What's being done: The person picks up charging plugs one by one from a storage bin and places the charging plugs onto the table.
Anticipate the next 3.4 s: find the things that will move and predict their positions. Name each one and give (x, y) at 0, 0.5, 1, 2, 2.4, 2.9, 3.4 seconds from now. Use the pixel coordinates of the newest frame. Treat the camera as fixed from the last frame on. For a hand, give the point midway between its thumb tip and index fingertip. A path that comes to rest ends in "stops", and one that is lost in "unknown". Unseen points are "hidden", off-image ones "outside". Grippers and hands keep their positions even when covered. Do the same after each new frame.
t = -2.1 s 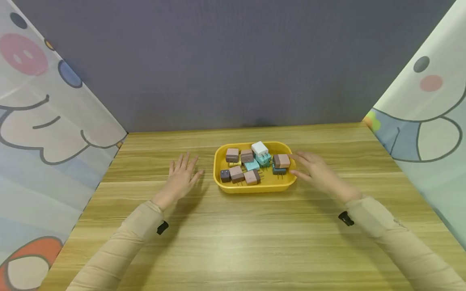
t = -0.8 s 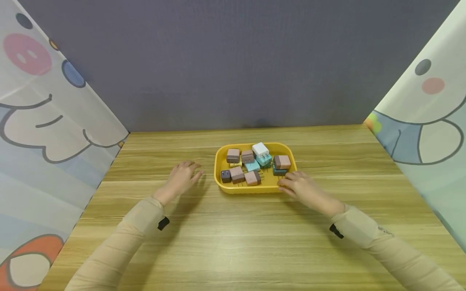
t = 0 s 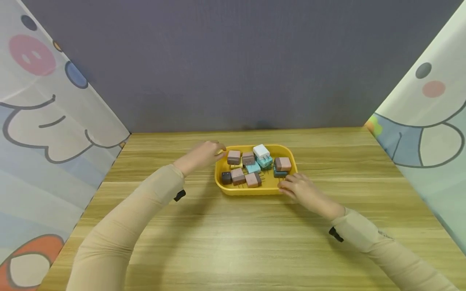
white charging plug: (261, 152) (261, 152) (261, 152) (264, 151) (264, 151) (257, 150) (243, 145)
left hand: (225, 153) (249, 147) (264, 150) (269, 154) (268, 154) (262, 152) (246, 148)

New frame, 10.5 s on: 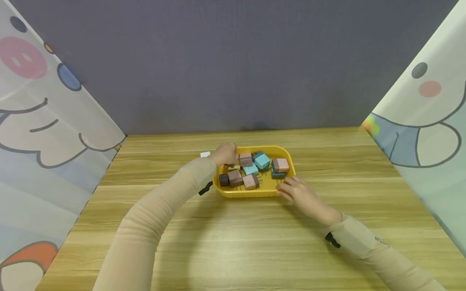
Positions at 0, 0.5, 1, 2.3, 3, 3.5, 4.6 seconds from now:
pink and gray charging plug: (232, 162) (231, 158) (223, 153) (196, 154) (194, 158) stops
left hand: (236, 159) (235, 156) (225, 152) (195, 150) (192, 153) (193, 156) (193, 158)

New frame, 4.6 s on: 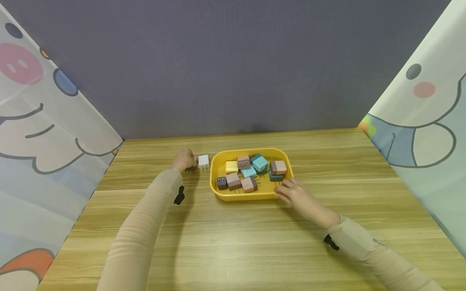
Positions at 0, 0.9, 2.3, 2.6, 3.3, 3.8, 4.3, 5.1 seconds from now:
left hand: (190, 161) (194, 159) (236, 147) (246, 148) (264, 158) (267, 164) stops

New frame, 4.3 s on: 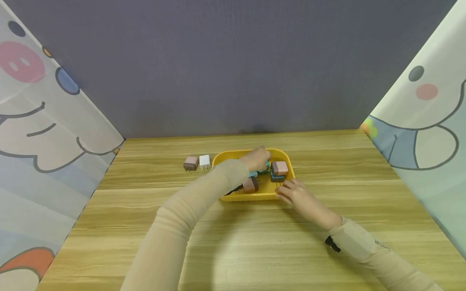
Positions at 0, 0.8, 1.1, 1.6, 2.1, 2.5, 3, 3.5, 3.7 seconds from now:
light blue charging plug: (266, 165) (266, 165) (266, 162) (261, 160) (254, 154) (241, 149) (227, 146) (212, 147) (207, 147)
left hand: (268, 167) (268, 167) (268, 164) (264, 162) (255, 158) (243, 153) (230, 150) (214, 151) (207, 150)

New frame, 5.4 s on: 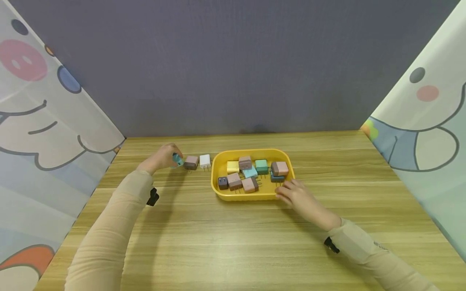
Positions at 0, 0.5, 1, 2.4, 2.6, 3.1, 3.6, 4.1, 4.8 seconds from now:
left hand: (174, 163) (174, 166) (175, 168) (174, 169) (175, 169) (180, 165) (184, 161) (195, 158) (224, 156)

